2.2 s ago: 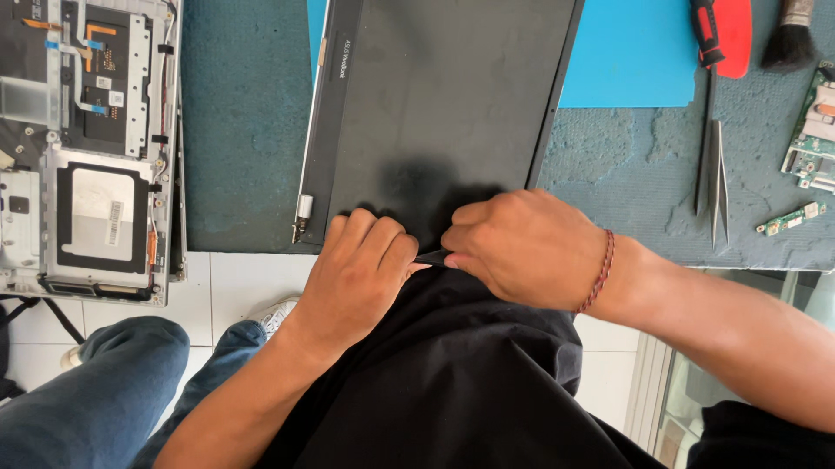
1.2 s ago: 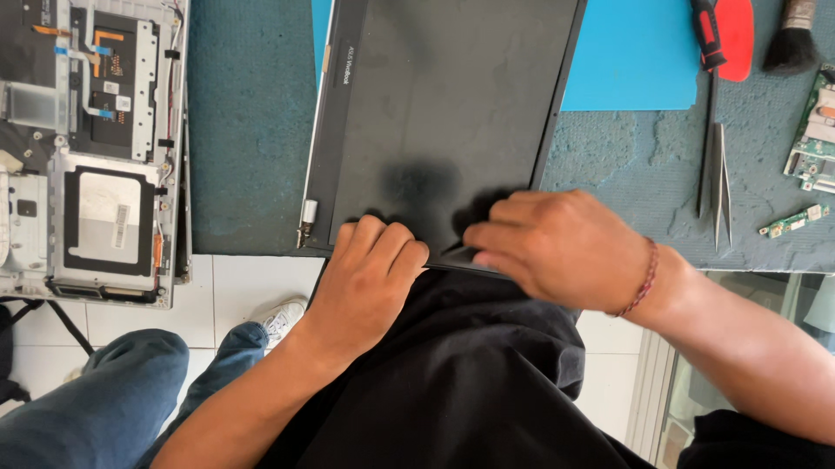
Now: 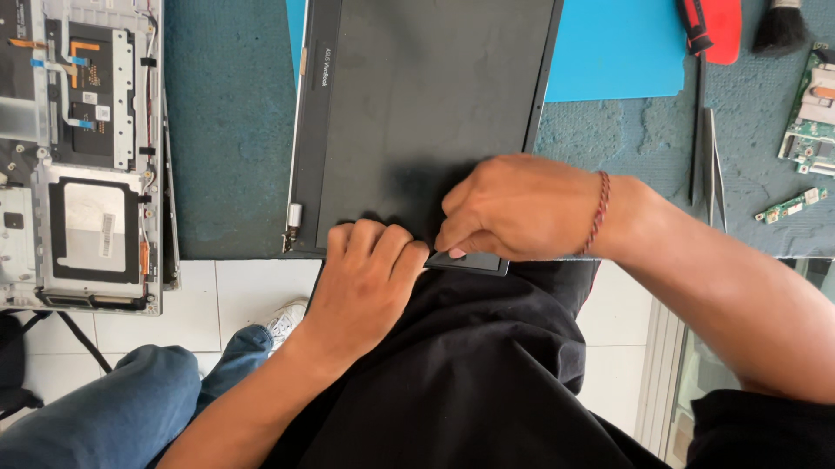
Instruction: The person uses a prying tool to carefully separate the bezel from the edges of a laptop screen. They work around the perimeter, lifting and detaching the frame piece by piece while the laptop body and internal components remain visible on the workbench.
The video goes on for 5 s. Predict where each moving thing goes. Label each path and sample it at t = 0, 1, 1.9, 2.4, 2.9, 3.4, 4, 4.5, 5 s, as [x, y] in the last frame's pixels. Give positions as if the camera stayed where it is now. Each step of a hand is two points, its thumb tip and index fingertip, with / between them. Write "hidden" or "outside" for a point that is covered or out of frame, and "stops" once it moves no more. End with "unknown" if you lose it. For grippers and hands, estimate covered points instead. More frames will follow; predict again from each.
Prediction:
laptop screen with black bezel: [423, 109] [422, 108] [433, 96] [436, 100] [440, 99] [448, 99] [441, 95] [434, 96] [431, 95]
black-handled prying tool with metal blade: [440, 254] hidden [522, 252] [517, 250] [521, 250] [474, 253] [413, 231] [409, 237] [417, 235]
left hand: [425, 252]/[414, 260] [438, 270]/[416, 263] [472, 242]/[448, 247] [474, 247]/[464, 246] [473, 252]/[456, 239] [405, 242]/[394, 245] [359, 252]/[338, 200] [362, 243]/[338, 201] [339, 232]/[339, 208]
right hand: [450, 245]/[447, 258] [482, 265]/[491, 265] [530, 261]/[523, 240] [520, 262]/[529, 245] [534, 254]/[546, 251] [452, 274]/[475, 238] [407, 233]/[421, 234] [404, 238]/[436, 250] [403, 235]/[419, 239]

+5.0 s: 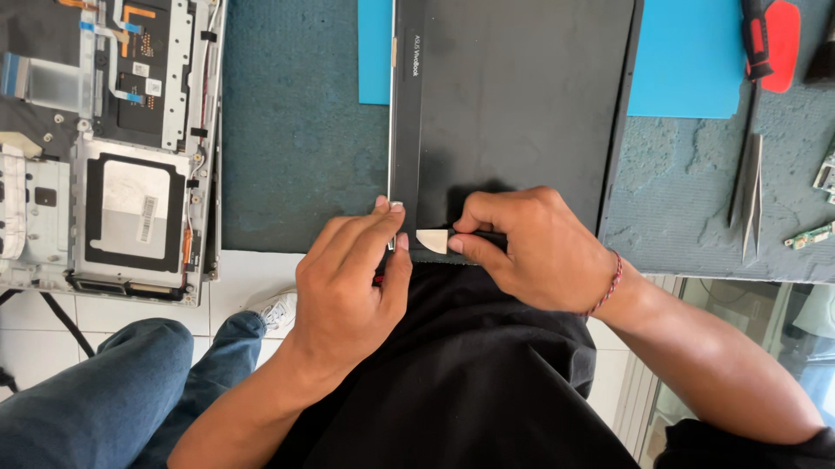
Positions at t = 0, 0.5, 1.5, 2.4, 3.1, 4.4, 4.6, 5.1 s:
black-handled prying tool with metal blade: [470, 241] [477, 211] [465, 223] [451, 222] [438, 208] [667, 168] [667, 168] [654, 167]
left hand: [397, 234]/[400, 210] [399, 237]/[404, 226] [389, 250]/[397, 233] [391, 247]/[396, 232] [397, 248]/[399, 224] [409, 246]/[404, 224] stops
right hand: [454, 240]/[472, 246] [481, 214]/[486, 199] [447, 227]/[436, 224] [458, 219]/[425, 224] [445, 225]/[422, 226] [450, 264]/[466, 233] [462, 239]/[474, 253] [637, 195]/[670, 163]

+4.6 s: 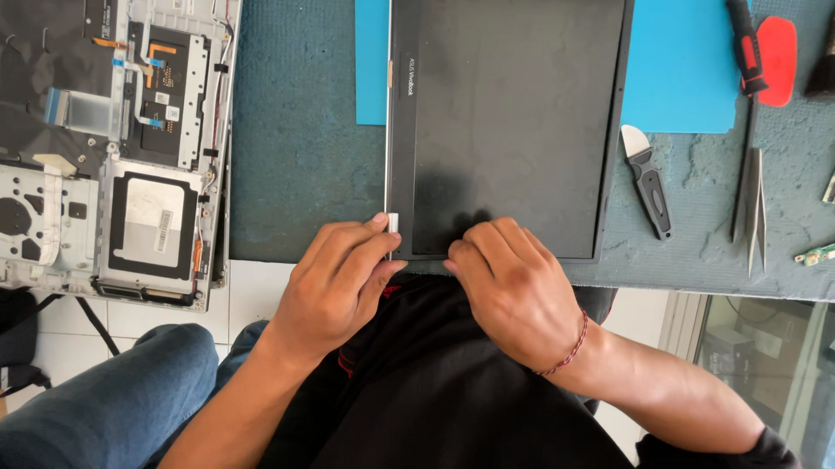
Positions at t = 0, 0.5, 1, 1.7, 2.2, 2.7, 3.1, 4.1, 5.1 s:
laptop screen with black bezel: [506, 115] [501, 110] [499, 106] [504, 109] [505, 109] [508, 105] [507, 101] [523, 120] [520, 114]
black-handled prying tool with metal blade: [647, 182] [647, 182] [489, 206] [462, 208] [464, 205] [462, 183] [462, 181] [667, 159] [667, 159]
left hand: [397, 257]/[395, 238] [395, 256]/[392, 239] [397, 252]/[391, 236] [399, 253]/[391, 239] [399, 252]/[391, 239] [401, 256]/[393, 242] [402, 254]/[393, 238] [434, 266]/[421, 253] [398, 252]/[427, 230]
right hand: [451, 251]/[463, 265] [633, 209]/[666, 177] [512, 223]/[498, 190] [468, 212]/[453, 189] [468, 211]/[466, 185] [456, 196]/[467, 166] [458, 194]/[473, 172] [433, 270]/[440, 243] [437, 266]/[435, 246]

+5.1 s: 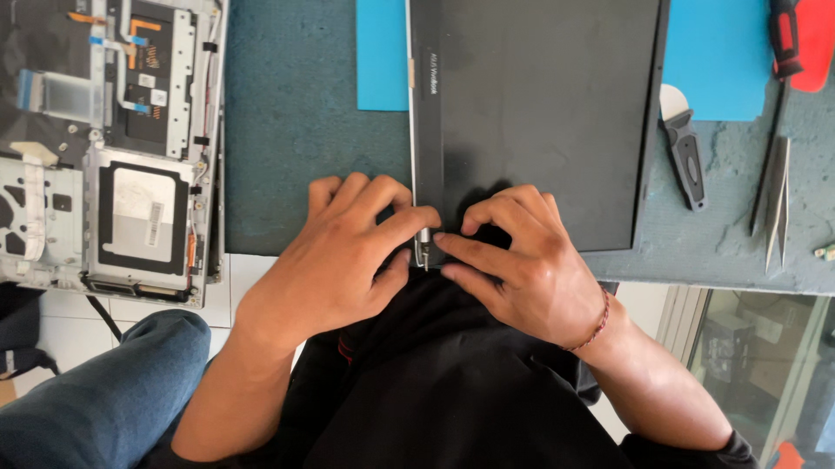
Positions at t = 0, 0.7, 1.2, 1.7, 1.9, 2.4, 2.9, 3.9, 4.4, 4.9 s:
laptop screen with black bezel: [535, 102] [627, 124] [659, 115] [648, 114] [639, 113] [591, 101] [550, 102] [534, 85] [518, 85] [517, 101]
left hand: [402, 248]/[432, 225] [501, 248]/[501, 244] [585, 331]/[555, 277] [568, 318]/[540, 270] [564, 314]/[529, 265] [514, 296]/[484, 264] [416, 242]/[442, 233] [436, 270]/[421, 219] [405, 249]/[389, 202] [450, 235]/[461, 244]
right hand: [442, 263]/[441, 243] [615, 294]/[624, 285] [660, 266]/[679, 289] [647, 273]/[673, 287] [637, 274]/[663, 293] [593, 268]/[600, 287] [525, 259]/[535, 270] [491, 251]/[510, 254] [456, 242]/[475, 239] [521, 249]/[519, 255]

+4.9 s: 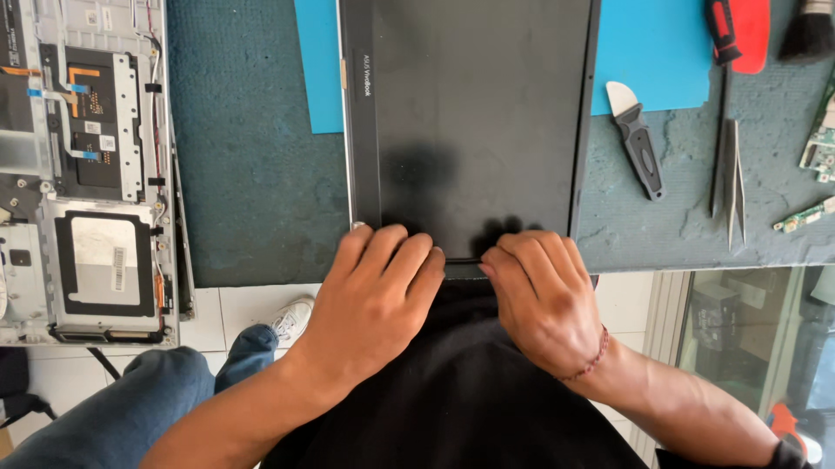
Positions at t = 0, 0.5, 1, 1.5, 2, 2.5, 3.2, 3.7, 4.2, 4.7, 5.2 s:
laptop screen with black bezel: [467, 109] [473, 116] [473, 119] [477, 124] [467, 121] [458, 121] [443, 118] [450, 124] [498, 140] [508, 148] [473, 120]
left hand: [416, 249]/[429, 256] [399, 254]/[417, 274] [493, 275]/[488, 277] [481, 270]/[476, 281] [440, 265]/[455, 287] [470, 276]/[459, 284] [514, 274]/[494, 280] [528, 282]/[504, 279] [555, 320]/[523, 302] [557, 330]/[521, 314] [532, 281]/[508, 290]
right hand: [488, 254]/[488, 260] [518, 258]/[526, 262] [528, 263]/[530, 259] [564, 296]/[554, 289] [538, 278]/[537, 270] [555, 270]/[540, 278] [532, 273]/[534, 272] [532, 278]/[535, 276] [592, 306]/[601, 308] [594, 346]/[556, 309] [623, 167]/[677, 118]

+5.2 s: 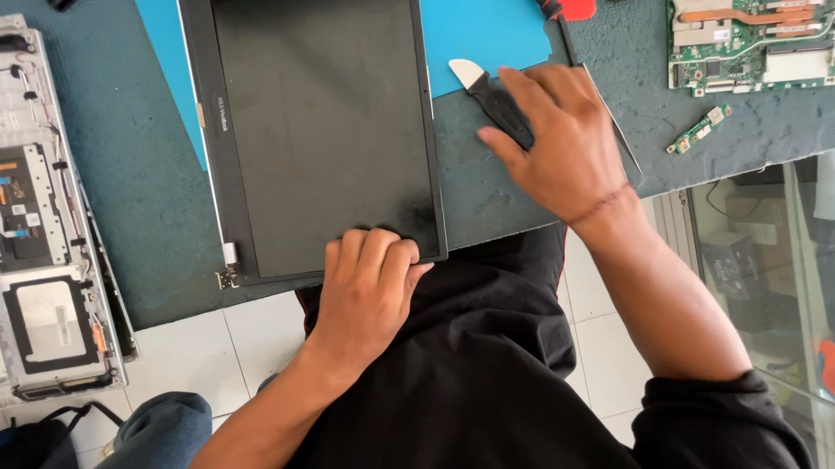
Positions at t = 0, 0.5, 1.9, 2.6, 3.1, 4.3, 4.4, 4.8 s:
black-handled prying tool with metal blade: [497, 106] [503, 223] [472, 266] [468, 261] [453, 251] [436, 261] [435, 261] [446, 268]
left hand: [425, 252]/[404, 265] [441, 255]/[416, 258] [429, 240]/[425, 262] [415, 241]/[418, 256] [418, 246]/[406, 273] [414, 244]/[405, 260] [414, 242]/[403, 261] [411, 266]/[404, 268]
right hand: [484, 130]/[503, 74] [521, 219]/[499, 210] [470, 269]/[466, 264] [460, 263]/[460, 256] [443, 249]/[445, 256] [449, 263]/[447, 259] [449, 264]/[447, 259] [441, 267]/[453, 264]

